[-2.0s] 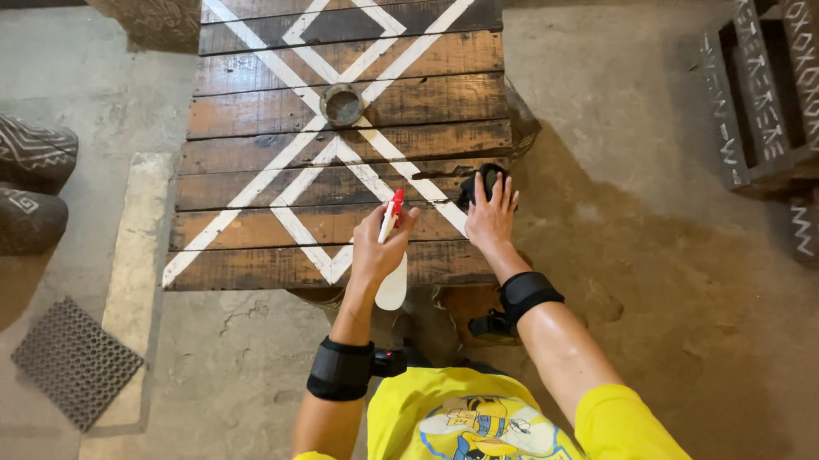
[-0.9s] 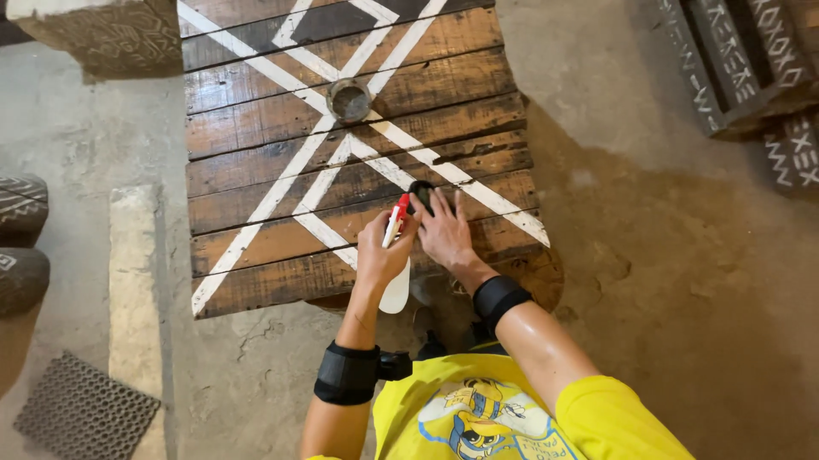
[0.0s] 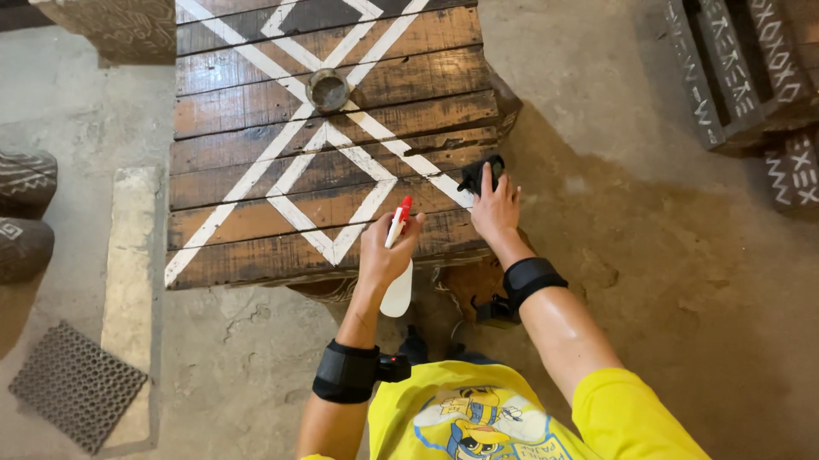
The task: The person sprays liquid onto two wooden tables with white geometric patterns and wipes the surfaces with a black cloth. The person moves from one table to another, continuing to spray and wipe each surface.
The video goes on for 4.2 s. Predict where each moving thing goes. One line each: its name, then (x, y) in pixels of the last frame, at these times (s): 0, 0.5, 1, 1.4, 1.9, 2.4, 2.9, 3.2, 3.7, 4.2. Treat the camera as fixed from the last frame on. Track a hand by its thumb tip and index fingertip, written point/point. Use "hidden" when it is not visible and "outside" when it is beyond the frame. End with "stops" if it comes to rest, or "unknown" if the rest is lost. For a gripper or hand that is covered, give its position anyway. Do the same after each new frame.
white spray bottle with red nozzle: (398, 259) (374, 269) (324, 277) (324, 282) (334, 287) (354, 289) (358, 289) (346, 294) (309, 300) (316, 295)
black cloth: (482, 175) (466, 184) (384, 197) (363, 215) (361, 221) (412, 219) (477, 202) (475, 214) (378, 230) (359, 248)
left hand: (421, 218)/(408, 227) (395, 229)/(385, 231) (341, 238)/(332, 243) (342, 246)/(333, 243) (351, 252)/(345, 252) (374, 251)/(368, 252) (381, 251)/(369, 263) (369, 256)/(364, 257) (326, 263)/(320, 263) (332, 259)/(327, 256)
right hand: (475, 196)/(490, 163) (456, 201)/(456, 172) (378, 216)/(374, 190) (367, 235)/(355, 212) (361, 245)/(354, 216) (417, 241)/(409, 209) (472, 225)/(480, 191) (461, 234)/(478, 202) (368, 254)/(372, 217) (366, 275)/(347, 246)

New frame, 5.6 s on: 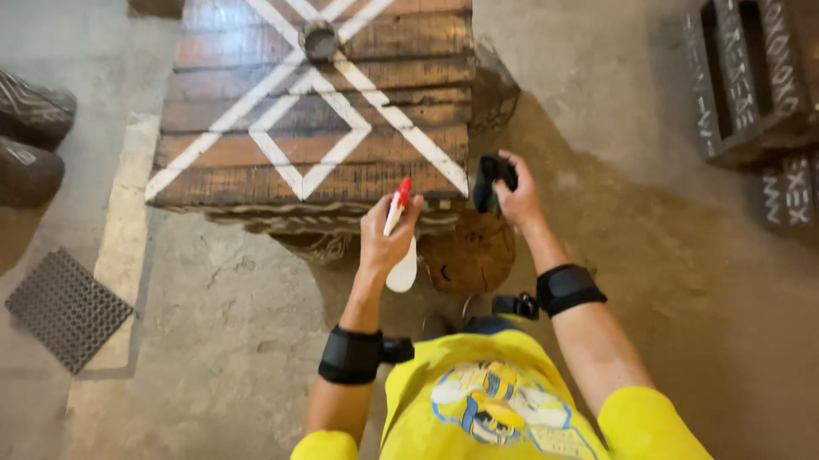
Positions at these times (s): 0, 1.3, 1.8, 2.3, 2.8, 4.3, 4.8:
white spray bottle with red nozzle: (402, 239) (603, 155) (542, 105) (516, 66) outside outside outside
black cloth: (491, 181) (583, 137) (534, 95) (499, 49) outside outside outside
left hand: (418, 199)/(410, 202) (609, 113)/(596, 123) (547, 60)/(535, 73) (515, 23)/(504, 35) outside outside outside
right hand: (496, 181)/(499, 154) (590, 137)/(585, 113) (538, 96)/(525, 75) (501, 49)/(493, 20) outside outside outside

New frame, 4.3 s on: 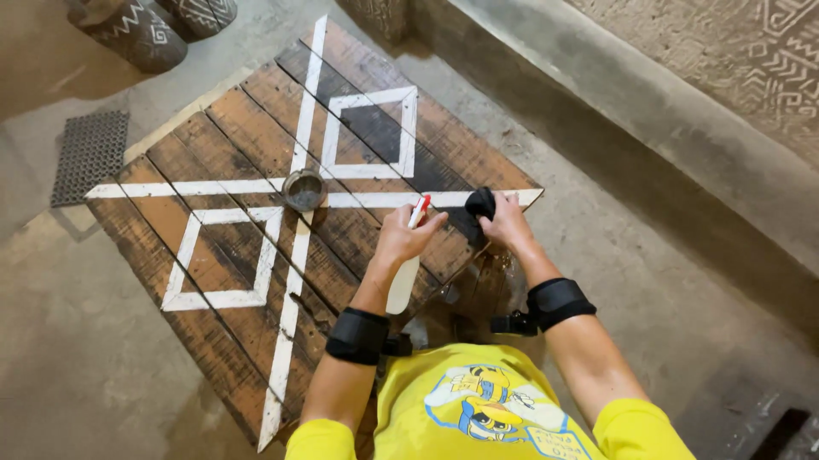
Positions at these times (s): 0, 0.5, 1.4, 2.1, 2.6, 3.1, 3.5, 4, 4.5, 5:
white spray bottle with red nozzle: (407, 258) (416, 241) (405, 232) (381, 228) (370, 218) (383, 193) (382, 187) (356, 136) (345, 159) (339, 169)
black cloth: (480, 204) (482, 190) (459, 189) (414, 177) (416, 162) (416, 143) (411, 140) (393, 109) (387, 118) (354, 151)
left hand: (443, 216)/(420, 219) (447, 196)/(419, 207) (423, 176)/(401, 196) (403, 176)/(385, 197) (397, 169)/(371, 189) (408, 144)/(385, 164) (400, 138)/(382, 161) (367, 102)/(355, 117) (348, 131)/(338, 140) (339, 148)/(329, 148)
right hand: (481, 218)/(491, 190) (483, 205)/(493, 182) (451, 205)/(457, 171) (416, 184)/(417, 154) (422, 172)/(422, 140) (420, 154)/(420, 122) (415, 150)/(417, 121) (397, 119)/(390, 90) (384, 136)/(373, 107) (363, 170)/(344, 146)

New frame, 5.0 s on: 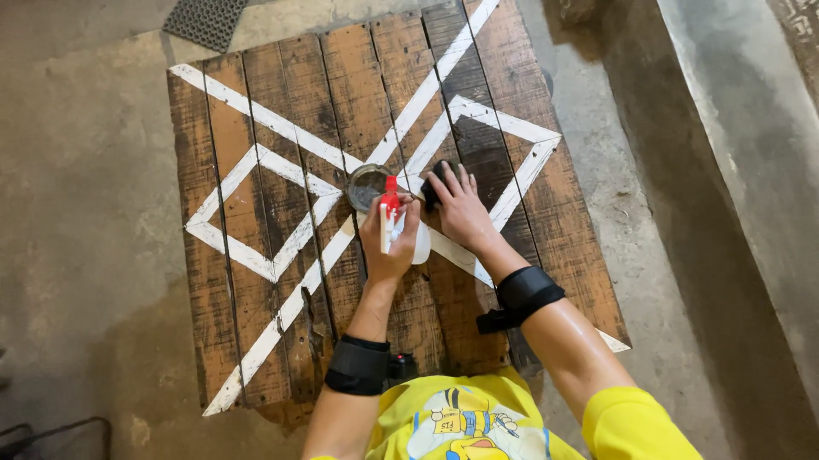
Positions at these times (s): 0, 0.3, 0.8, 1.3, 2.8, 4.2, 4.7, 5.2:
white spray bottle with red nozzle: (403, 227) (391, 231) (380, 217) (385, 198) (420, 160) (407, 182) (389, 202) (373, 228)
black cloth: (439, 183) (434, 178) (420, 182) (409, 157) (501, 114) (513, 110) (528, 132) (452, 135)
left hand: (416, 204)/(406, 197) (399, 208)/(388, 201) (394, 189)/(386, 182) (403, 169)/(393, 164) (438, 131)/(429, 131) (423, 154)/(416, 156) (402, 172)/(398, 175) (386, 202)/(387, 204)
right hand: (436, 207)/(430, 172) (431, 200)/(426, 165) (423, 205)/(415, 171) (411, 182)/(393, 154) (507, 141)/(490, 105) (506, 125)/(498, 100) (509, 158)/(535, 123) (455, 158)/(448, 119)

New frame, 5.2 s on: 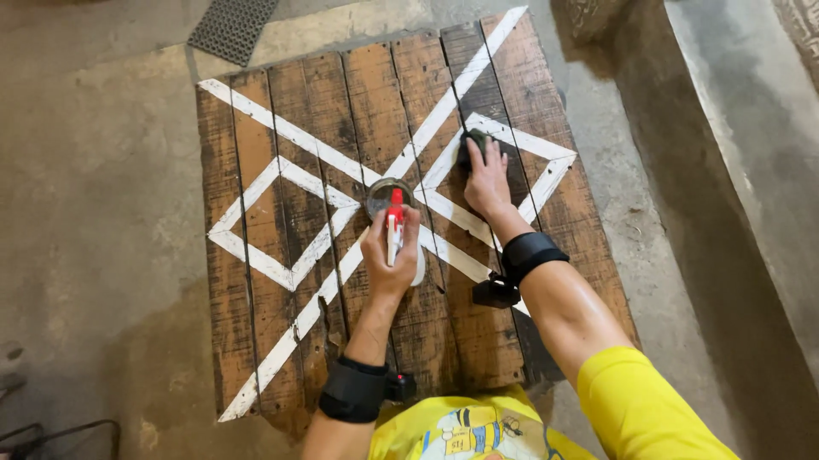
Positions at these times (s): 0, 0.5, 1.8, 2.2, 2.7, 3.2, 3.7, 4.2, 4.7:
white spray bottle with red nozzle: (402, 240) (404, 250) (432, 268) (451, 277) (437, 280) (405, 301) (374, 328) (417, 342) (458, 343)
black cloth: (476, 151) (432, 187) (450, 226) (539, 201) (573, 189) (475, 218) (414, 256) (450, 297) (572, 243)
left hand: (416, 216)/(415, 218) (415, 222)/(408, 220) (447, 241)/(438, 237) (471, 252)/(463, 250) (453, 256)/(445, 252) (418, 277)/(411, 270) (387, 304)/(382, 297) (434, 317)/(427, 310) (474, 318)/(466, 311)
right hand: (478, 173)/(472, 136) (443, 212)/(425, 185) (455, 255)/(438, 231) (545, 229)/(523, 197) (556, 208)/(580, 175) (471, 241)/(470, 208) (427, 282)/(407, 254) (467, 319)/(441, 298) (553, 259)/(574, 225)

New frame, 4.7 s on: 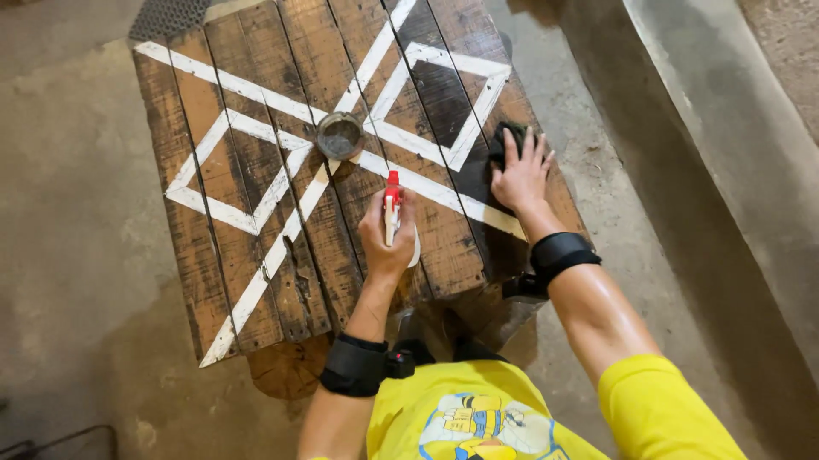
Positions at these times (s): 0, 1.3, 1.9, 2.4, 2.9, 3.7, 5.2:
white spray bottle with red nozzle: (399, 222) (460, 323) (444, 365) (445, 307) (417, 258) (357, 258) (431, 259)
black cloth: (511, 144) (558, 196) (551, 240) (539, 207) (521, 143) (412, 167) (517, 139)
left hand: (409, 194)/(403, 193) (509, 292)/(477, 288) (494, 345)/(460, 331) (484, 284)/(453, 273) (443, 232)/(418, 229) (377, 232)/(360, 232) (457, 231)/(437, 233)
right hand: (496, 165)/(509, 126) (560, 211)/(570, 183) (551, 257)/(563, 230) (540, 217)/(549, 191) (502, 161)/(526, 124) (409, 195)/(400, 152) (529, 166)/(517, 127)

